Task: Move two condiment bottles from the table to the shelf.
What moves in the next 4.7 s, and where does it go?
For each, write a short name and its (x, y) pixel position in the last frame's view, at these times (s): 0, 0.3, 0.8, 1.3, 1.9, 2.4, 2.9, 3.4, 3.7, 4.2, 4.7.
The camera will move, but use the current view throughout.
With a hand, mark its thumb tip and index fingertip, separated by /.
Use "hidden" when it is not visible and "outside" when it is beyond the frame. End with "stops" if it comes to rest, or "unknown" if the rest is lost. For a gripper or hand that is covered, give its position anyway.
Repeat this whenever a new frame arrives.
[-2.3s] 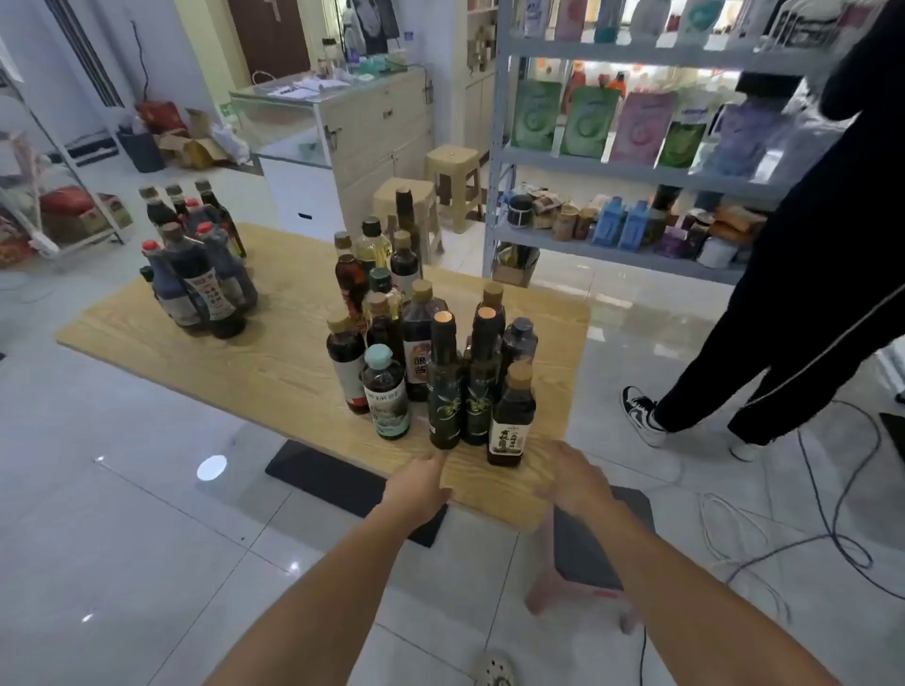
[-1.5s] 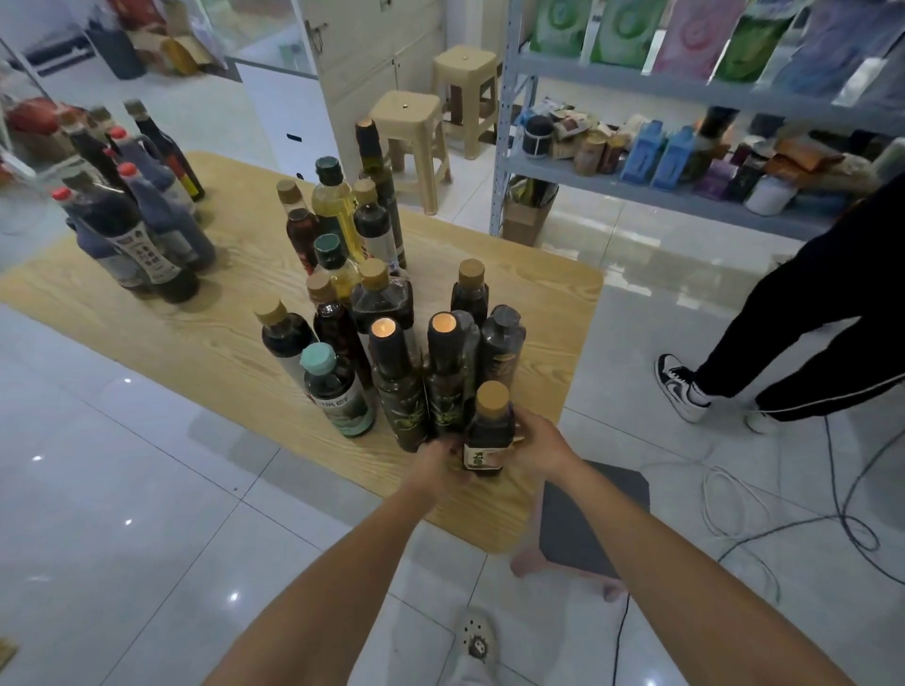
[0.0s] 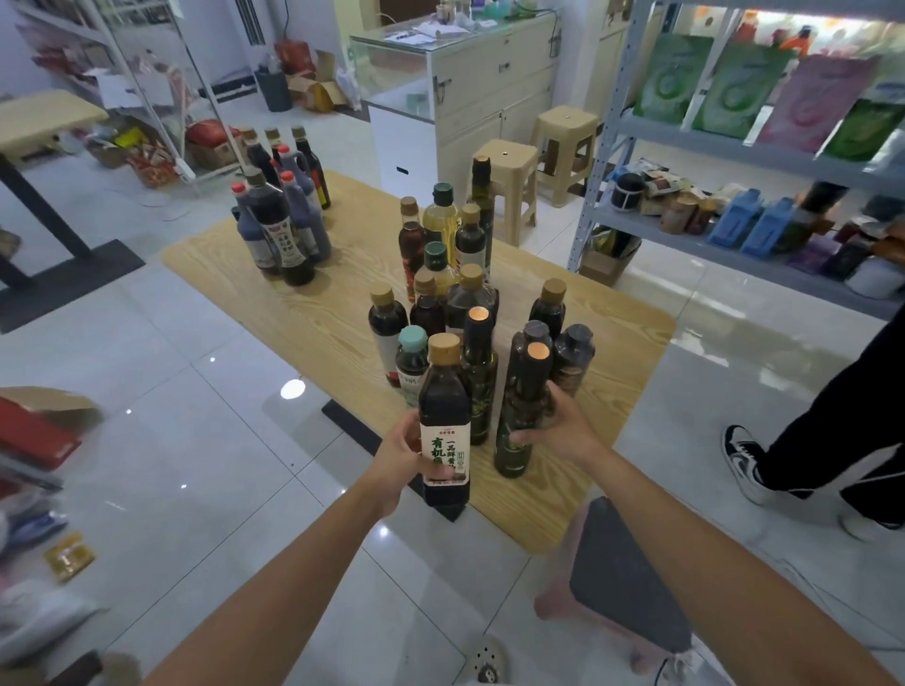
slim organic soy sauce bottle with cream label: (445, 421) (435, 441) (119, 510) hidden hidden hidden hidden hidden hidden hidden hidden
tall green olive oil bottle: (522, 410) (518, 451) (239, 460) outside hidden hidden hidden hidden hidden hidden hidden
left hand: (451, 475)/(439, 422) (439, 492)/(430, 438) (155, 565)/(153, 499) outside unknown
right hand: (507, 437)/(518, 391) (497, 458)/(511, 420) (200, 451)/(211, 419) outside unknown

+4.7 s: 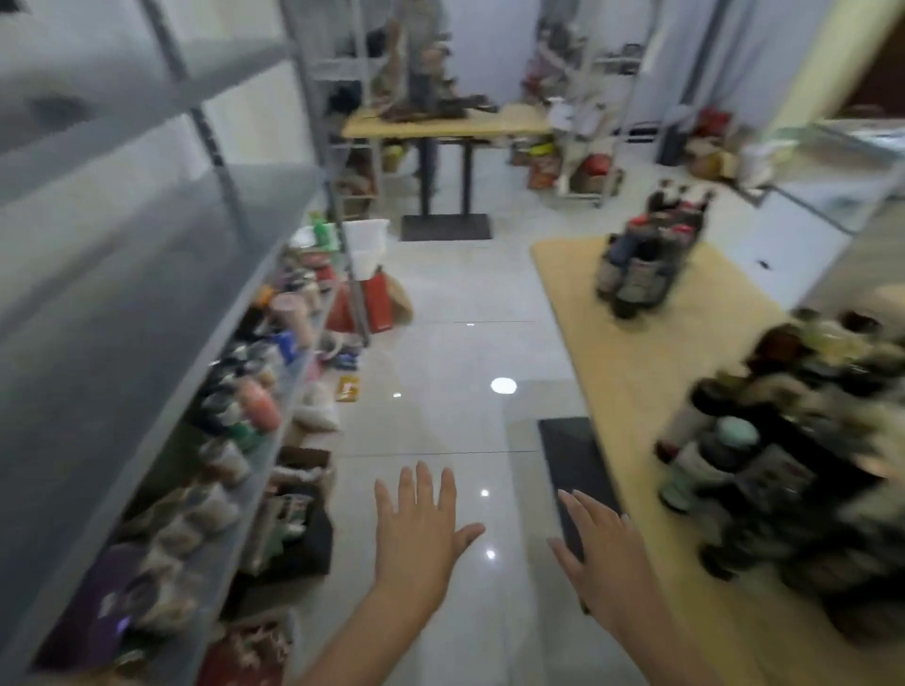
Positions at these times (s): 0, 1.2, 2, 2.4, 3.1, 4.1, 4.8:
sauce bottle with mint green cap: (707, 464) (715, 447) (666, 482) (516, 371) outside outside outside
tall green olive oil bottle: (771, 526) (801, 482) (761, 486) (592, 345) outside outside outside
left hand: (480, 520)/(446, 465) (711, 485)/(699, 436) (674, 518)/(659, 463) (536, 385)/(506, 345) (21, 69)/outside outside (37, 302)/outside
right hand: (546, 540)/(555, 491) (726, 529)/(763, 507) (693, 535)/(726, 494) (561, 390)/(574, 359) (51, 70)/(29, 18) outside (51, 265)/(54, 238)

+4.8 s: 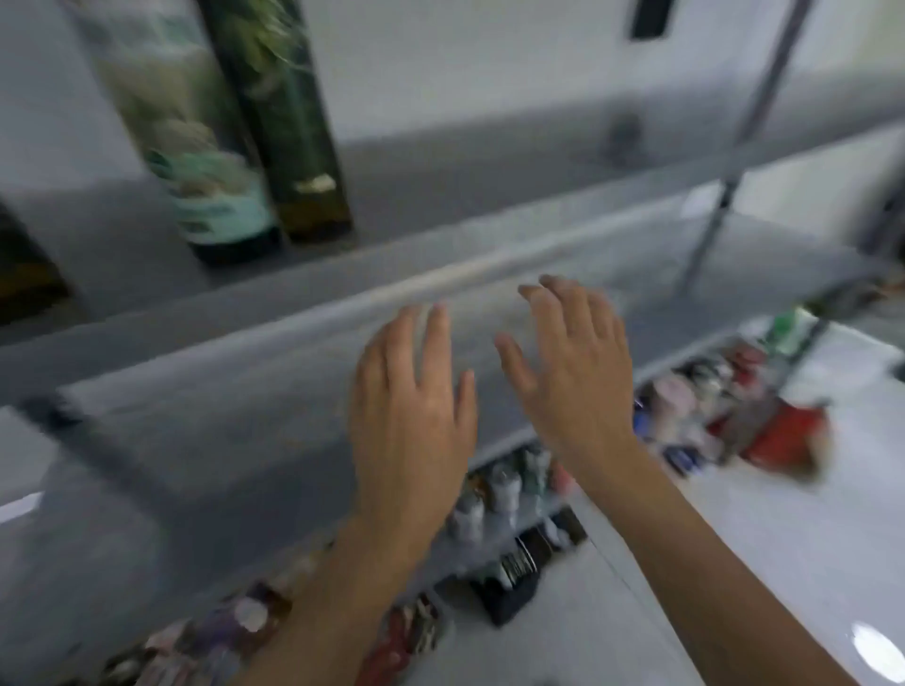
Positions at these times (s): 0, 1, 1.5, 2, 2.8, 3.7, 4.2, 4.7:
black sauce bottle with gold characters: hidden hidden hidden hidden hidden (371, 410) (451, 44) (409, 44)
black sauce bottle with gold characters: hidden hidden hidden hidden hidden (468, 445) (581, 2) (498, 30)

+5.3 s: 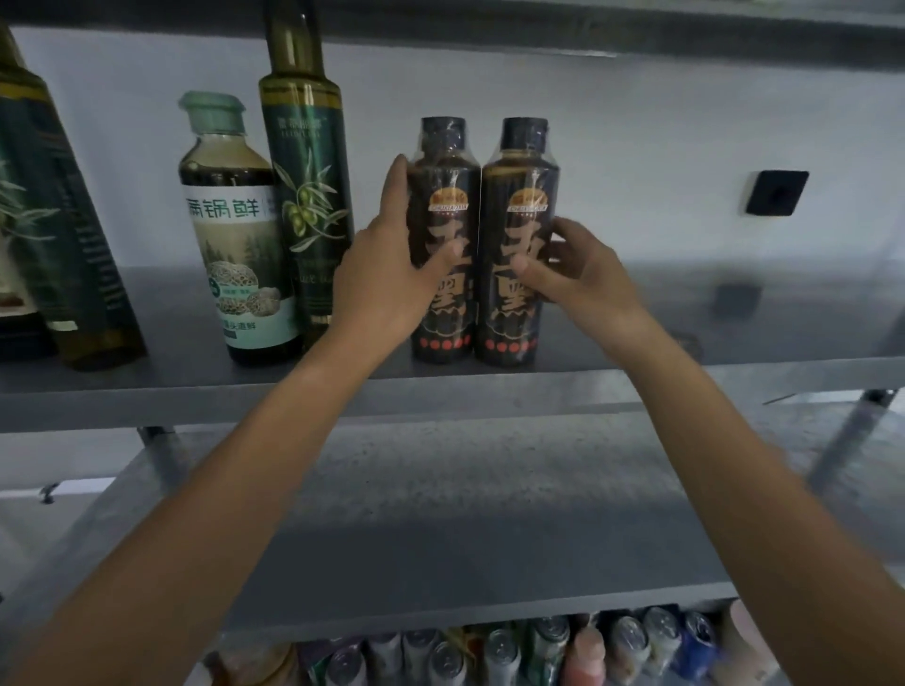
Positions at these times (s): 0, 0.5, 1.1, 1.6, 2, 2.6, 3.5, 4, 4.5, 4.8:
left hand: (462, 238)/(408, 158) (456, 612)/(475, 563) unknown
right hand: (512, 259)/(524, 227) (522, 631)/(561, 549) unknown

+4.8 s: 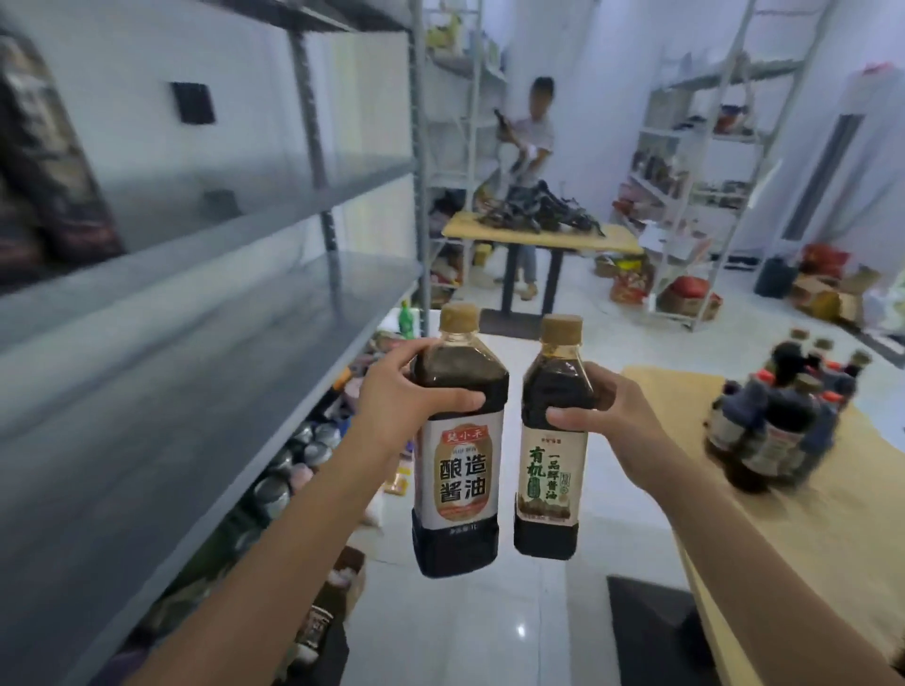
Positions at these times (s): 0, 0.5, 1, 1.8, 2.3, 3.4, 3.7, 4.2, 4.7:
large square soy sauce bottle: (458, 443) (403, 297) (301, 115) (170, 83) (146, 86) (139, 89) stops
slim organic soy sauce bottle with cream label: (553, 438) (463, 271) (335, 118) (203, 108) (193, 110) (198, 102) stops
left hand: (481, 407)/(453, 349) (417, 268)/(379, 224) (308, 110)/(269, 31) (165, 28)/outside (208, 182)/(133, 138) (398, 393)/(377, 359) (511, 420)/(501, 388) (741, 524)/(750, 487) (864, 637)/outside
right hand: (550, 420)/(545, 382) (459, 261)/(439, 237) (339, 128)/(317, 92) (199, 95)/(178, 65) (207, 185)/(185, 154) (440, 347)/(442, 342) (570, 411)/(576, 406) (859, 603)/(874, 601) outside

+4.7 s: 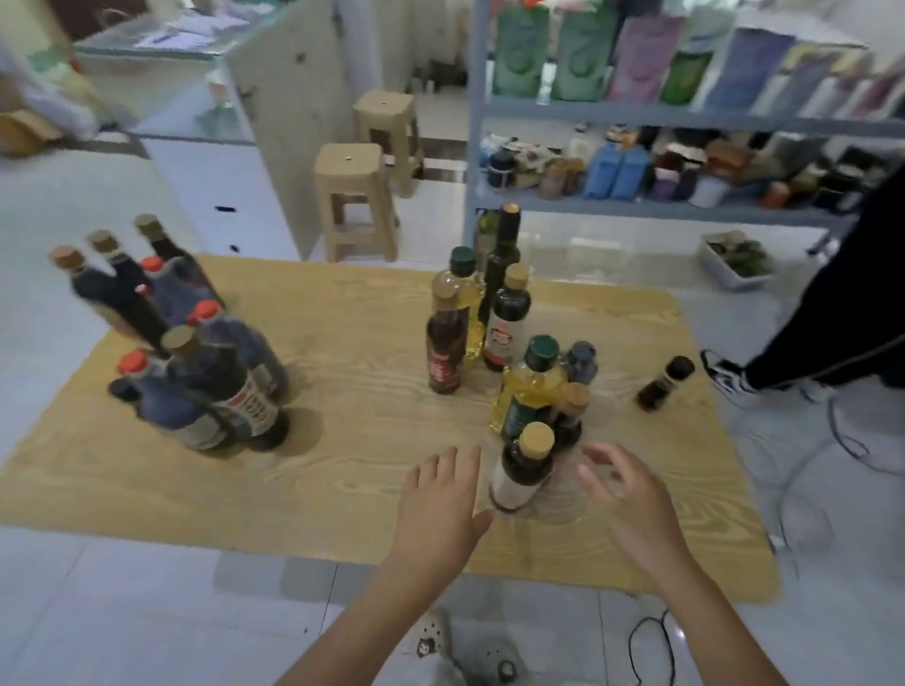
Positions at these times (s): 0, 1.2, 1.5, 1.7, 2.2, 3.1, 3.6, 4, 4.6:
round soy sauce bottle with white and red label: (520, 468) (538, 530) (506, 603) outside hidden hidden hidden hidden hidden
amber sesame oil bottle with red and black label: (564, 421) (578, 467) (531, 496) (452, 544) hidden hidden hidden hidden hidden
left hand: (496, 498)/(476, 432) (535, 512)/(486, 495) (483, 573)/(407, 564) outside unknown
right hand: (576, 468)/(577, 447) (578, 490)/(572, 437) (534, 521)/(510, 453) (462, 577)/(426, 511) unknown

